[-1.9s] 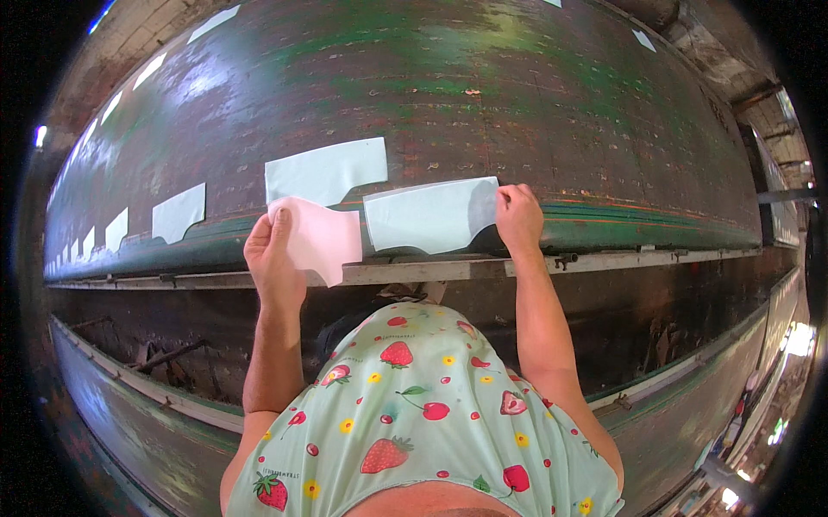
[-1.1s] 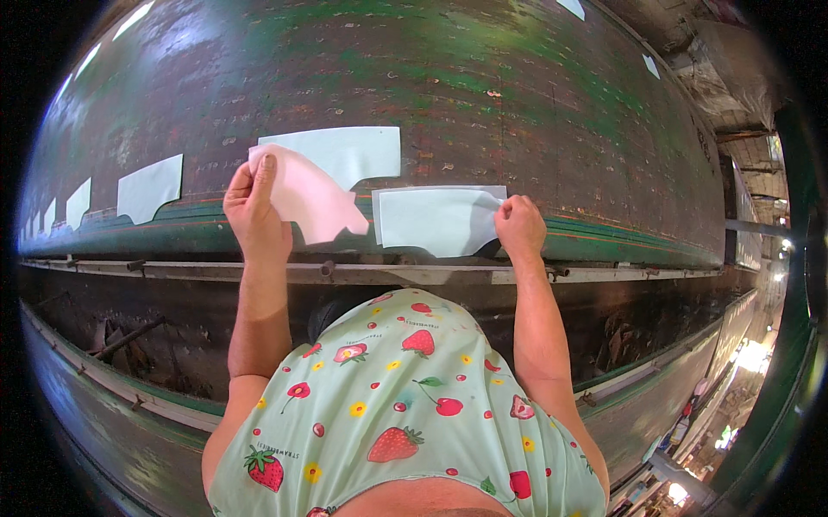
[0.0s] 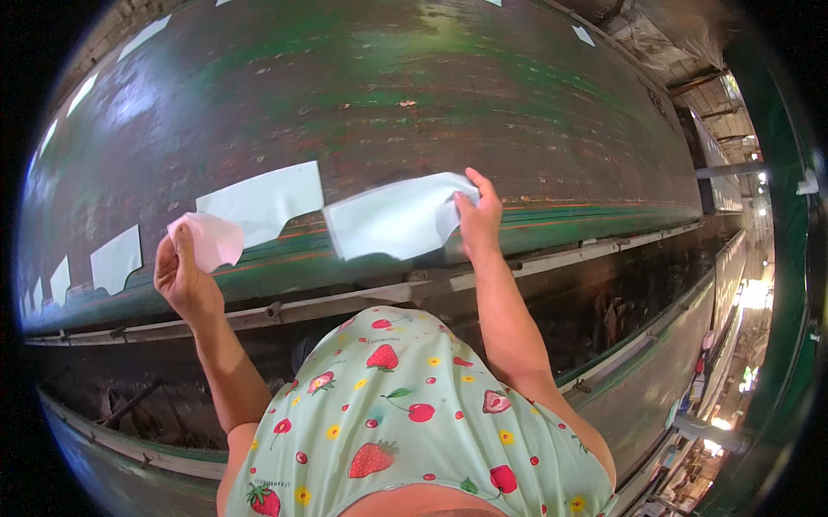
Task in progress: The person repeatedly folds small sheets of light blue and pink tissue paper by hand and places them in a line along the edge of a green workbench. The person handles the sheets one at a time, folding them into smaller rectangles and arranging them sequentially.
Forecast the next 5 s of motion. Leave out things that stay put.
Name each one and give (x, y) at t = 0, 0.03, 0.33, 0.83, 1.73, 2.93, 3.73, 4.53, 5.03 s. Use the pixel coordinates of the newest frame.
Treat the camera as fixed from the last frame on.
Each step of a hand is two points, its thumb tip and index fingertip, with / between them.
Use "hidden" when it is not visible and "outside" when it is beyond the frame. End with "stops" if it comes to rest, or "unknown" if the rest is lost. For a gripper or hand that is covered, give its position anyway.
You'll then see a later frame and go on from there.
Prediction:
pink fabric piece: (211, 239) (218, 242) (350, 244) (469, 228) (444, 227) (457, 244) (566, 223) (581, 224) (576, 214)
light blue fabric piece: (399, 217) (406, 211) (493, 187) (496, 187) (496, 187) (496, 187) (496, 187) (490, 187) (498, 192)
left hand: (179, 229)/(186, 224) (189, 228)/(194, 223) (331, 212)/(336, 218) (431, 222)/(432, 206) (291, 191)/(291, 191) (302, 192)/(283, 168) (288, 193)/(287, 188) (445, 182)/(433, 170) (464, 202)/(458, 196)
right hand: (456, 198)/(465, 176) (467, 194)/(477, 171) (541, 186)/(555, 167) (463, 236)/(461, 232) (445, 228)/(445, 219) (456, 232)/(458, 231) (566, 201)/(565, 204) (579, 205)/(580, 208) (567, 181)/(568, 170)

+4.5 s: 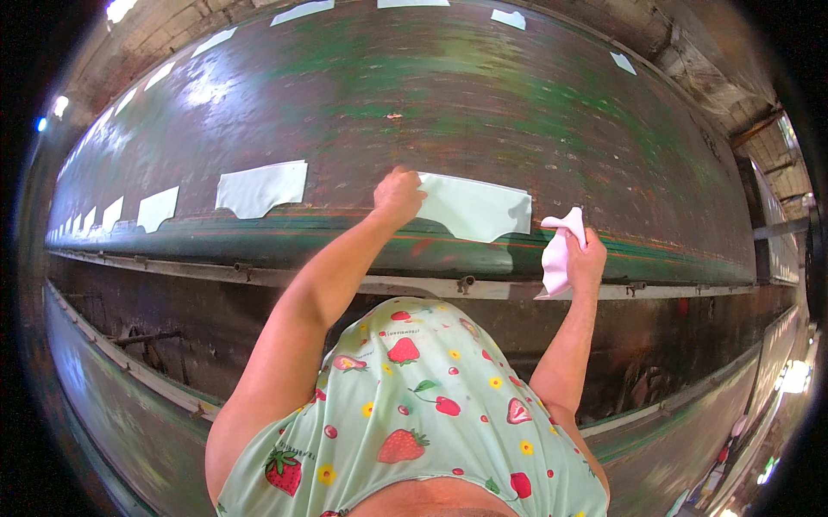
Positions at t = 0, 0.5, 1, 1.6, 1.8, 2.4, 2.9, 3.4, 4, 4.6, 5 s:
pink fabric piece: (560, 252) (562, 242) (569, 236) (569, 236) (569, 236) (569, 236) (569, 236) (569, 236) (570, 237) (561, 249) (491, 211)
light blue fabric piece: (474, 207) (483, 213) (393, 233) (407, 236) (407, 236) (407, 236) (407, 241) (384, 233) (474, 199) (567, 187) (567, 187)
bluish white fabric piece: hidden (446, 186) (465, 201) (459, 208) (420, 187) (288, 200) (265, 209) (264, 202) stops
left hand: (424, 196)/(416, 184) (434, 216)/(430, 210) (337, 210)/(329, 200) (426, 195)/(435, 184) (373, 173)/(378, 170) (243, 195)/(241, 193) (296, 198)/(301, 184) (341, 218)/(339, 213) (422, 183)/(410, 155) (549, 222)/(551, 227) (448, 173)/(448, 175)
right hand: (570, 233)/(572, 238) (563, 208)/(566, 195) (514, 197)/(520, 197) (490, 195)/(497, 197) (484, 197)/(485, 194) (324, 186)/(321, 177) (457, 229)/(466, 223) (431, 240)/(443, 244) (565, 230)/(572, 220) (570, 243)/(573, 233) (540, 243)/(540, 236)

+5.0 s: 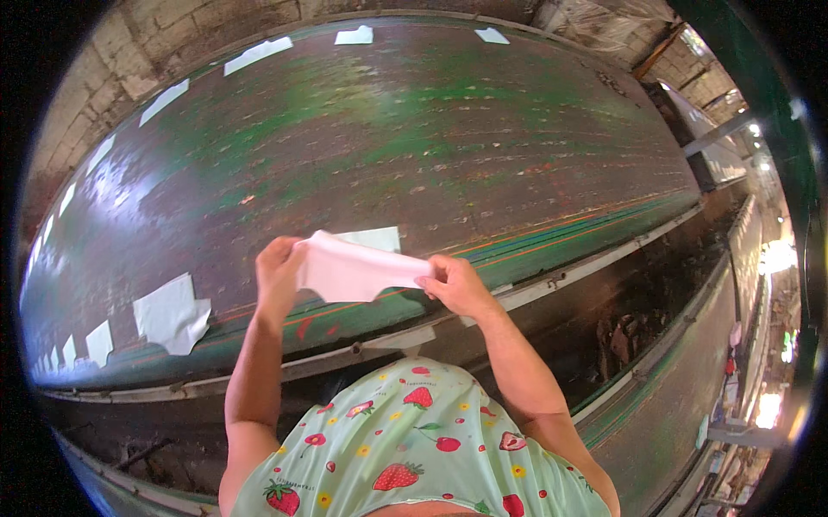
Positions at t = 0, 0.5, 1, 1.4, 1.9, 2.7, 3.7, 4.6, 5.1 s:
pink fabric piece: (356, 270) (349, 254) (349, 254) hidden hidden hidden hidden hidden hidden
left hand: (303, 247)/(306, 247) (334, 245)/(320, 221) (484, 213)/(478, 186) (478, 196)/(471, 172) (475, 201)/(471, 177) (571, 168)/(568, 149) (657, 166)/(656, 147) (715, 197)/(718, 184) (737, 273)/(740, 273)
right hand: (417, 285)/(418, 275) (487, 272)/(487, 262) (667, 328)/(675, 324) (644, 384)/(654, 387) (669, 354)/(677, 356) (692, 340)/(696, 344) (694, 340)/(697, 345) (701, 340)/(705, 347) (699, 343)/(704, 349)

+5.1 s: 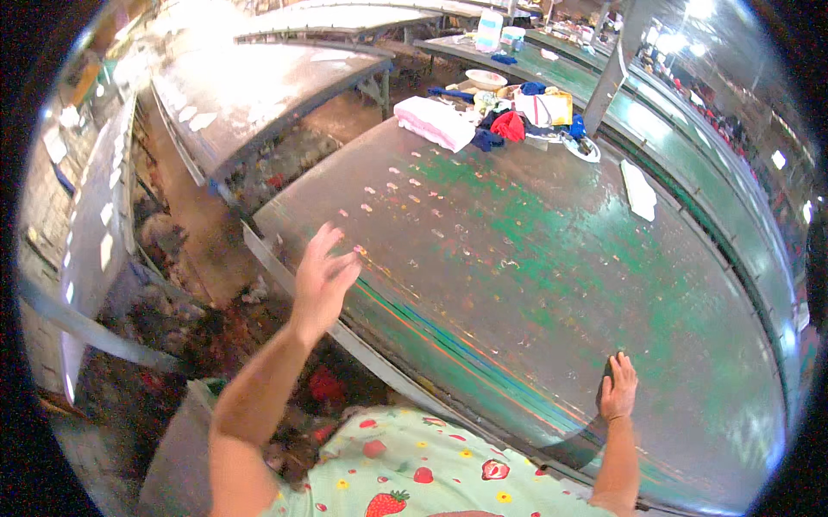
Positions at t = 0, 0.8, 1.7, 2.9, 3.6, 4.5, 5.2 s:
stack of pink fabric pieces: (435, 123) (435, 123) (441, 129) (382, 216) (373, 220) stops
pale pink fabric piece: hidden hidden hidden (407, 110) (427, 120) (398, 229) (484, 344)
left hand: (354, 265)/(333, 228) (431, 132)/(427, 139) (457, 119)/(455, 128) (382, 205)/(409, 212) (418, 133)/(412, 128) (452, 243)/(453, 245) (444, 339)/(450, 331)
right hand: (608, 380)/(615, 358) (510, 377)/(511, 360) (437, 367)/(448, 353) (445, 367)/(451, 356) (441, 371)/(450, 358) (464, 280)/(494, 253) (517, 368)/(518, 364)

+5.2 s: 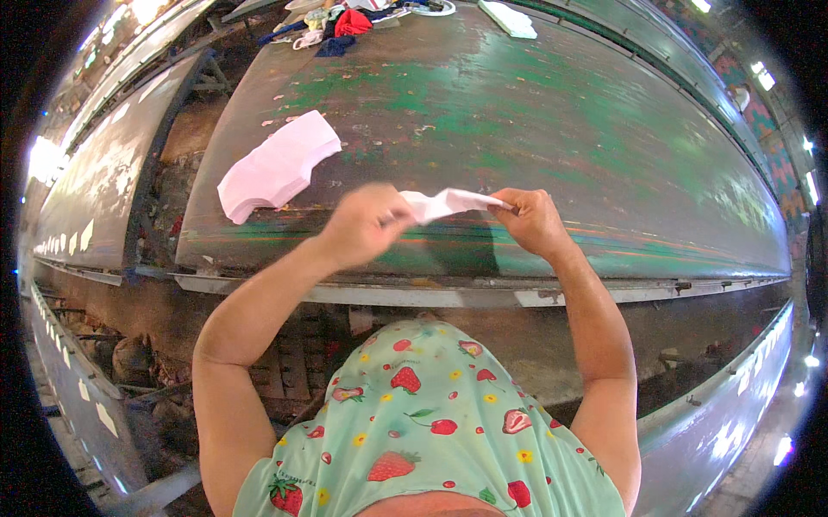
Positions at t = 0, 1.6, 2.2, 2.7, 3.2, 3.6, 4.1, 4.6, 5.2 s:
stack of pink fabric pieces: (278, 165) (281, 170) (299, 168) (290, 169) (282, 170) (327, 198) (425, 235) (421, 238) (402, 245)
pale pink fabric piece: (449, 203) (432, 243) (447, 238) (447, 238) (447, 238) (447, 238) hidden hidden hidden
left hand: (409, 224)/(410, 213) (281, 210)/(274, 172) (254, 176)/(241, 178) (243, 181)/(251, 178) (239, 176)/(247, 162) (265, 190)/(286, 170) (373, 223)/(377, 212) (374, 248)/(395, 201) (331, 260)/(350, 214)
right hand: (494, 211)/(492, 206) (465, 209)/(464, 192) (340, 251)/(338, 237) (307, 251)/(303, 237) (277, 216)/(278, 216) (417, 191)/(401, 173) (486, 240)/(522, 233) (459, 247)/(464, 224) (452, 270)/(464, 227)

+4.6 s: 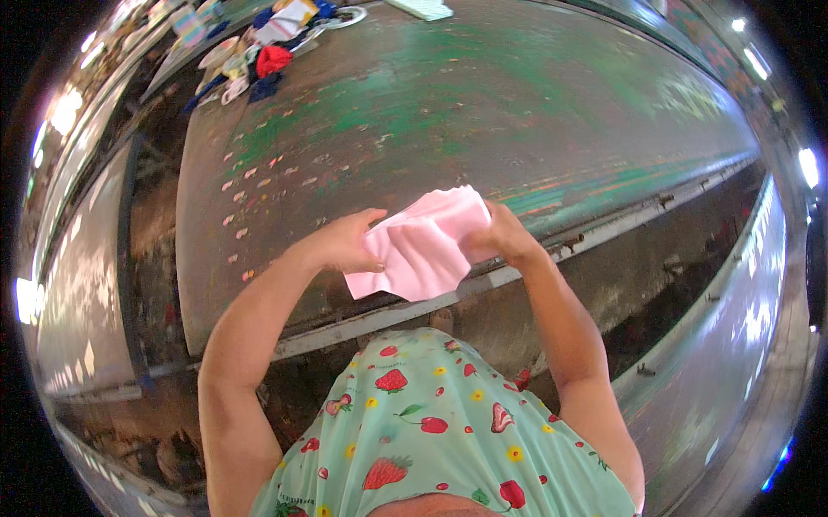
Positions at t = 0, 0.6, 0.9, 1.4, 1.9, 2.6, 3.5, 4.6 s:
stack of pink fabric pieces: (419, 243) (407, 258) (394, 256) (404, 255) (401, 257) (391, 237) (391, 237) hidden
thin bunch of pink fabric pieces: hidden hidden hidden hidden hidden (376, 313) (633, 286) (714, 246)
left hand: (380, 269)/(382, 218) (349, 296)/(350, 247) (351, 258)/(351, 215) (395, 266)/(387, 240) (379, 262)/(383, 231) (251, 264)/(358, 272) (630, 235)/(630, 242) (715, 250)/(713, 250)
right hand: (461, 241)/(455, 216) (465, 264)/(459, 220) (437, 251)/(445, 197) (452, 253)/(450, 195) (452, 262)/(447, 245) (462, 273)/(470, 230) (655, 291)/(652, 275) (717, 254)/(721, 254)

